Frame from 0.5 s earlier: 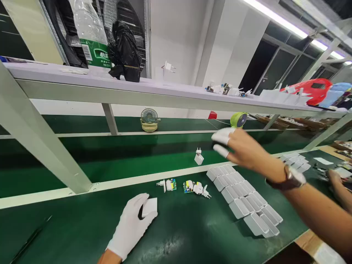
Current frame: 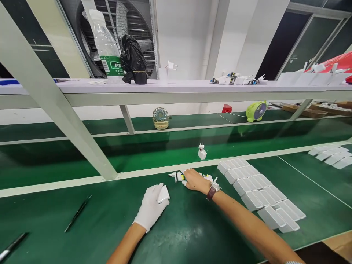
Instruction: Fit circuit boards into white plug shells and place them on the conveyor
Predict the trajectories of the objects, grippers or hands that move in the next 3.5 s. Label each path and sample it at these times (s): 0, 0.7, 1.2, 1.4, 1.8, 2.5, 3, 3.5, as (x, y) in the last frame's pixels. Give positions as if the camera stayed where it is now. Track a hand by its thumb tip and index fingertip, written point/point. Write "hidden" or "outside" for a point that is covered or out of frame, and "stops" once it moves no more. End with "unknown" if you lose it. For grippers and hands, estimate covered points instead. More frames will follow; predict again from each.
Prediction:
white plug shell: (163, 194) (160, 189) (161, 191) (162, 192) (163, 196) (168, 198) (165, 201) (167, 205)
circuit board with white plug pins: (178, 177) (179, 189) (180, 199) (180, 199) (181, 200) (183, 198) (183, 193) (179, 201)
left hand: (164, 199)/(162, 184) (164, 195)/(159, 182) (165, 197)/(158, 182) (165, 198)/(159, 182) (167, 202)/(163, 186) (169, 202)/(169, 188) (168, 203)/(168, 196) (171, 205)/(171, 205)
right hand: (182, 181)/(184, 176) (183, 192)/(182, 182) (189, 199)/(178, 188) (185, 206)/(179, 188) (187, 205)/(180, 190) (190, 201)/(182, 190) (190, 197)/(184, 184) (186, 207)/(180, 190)

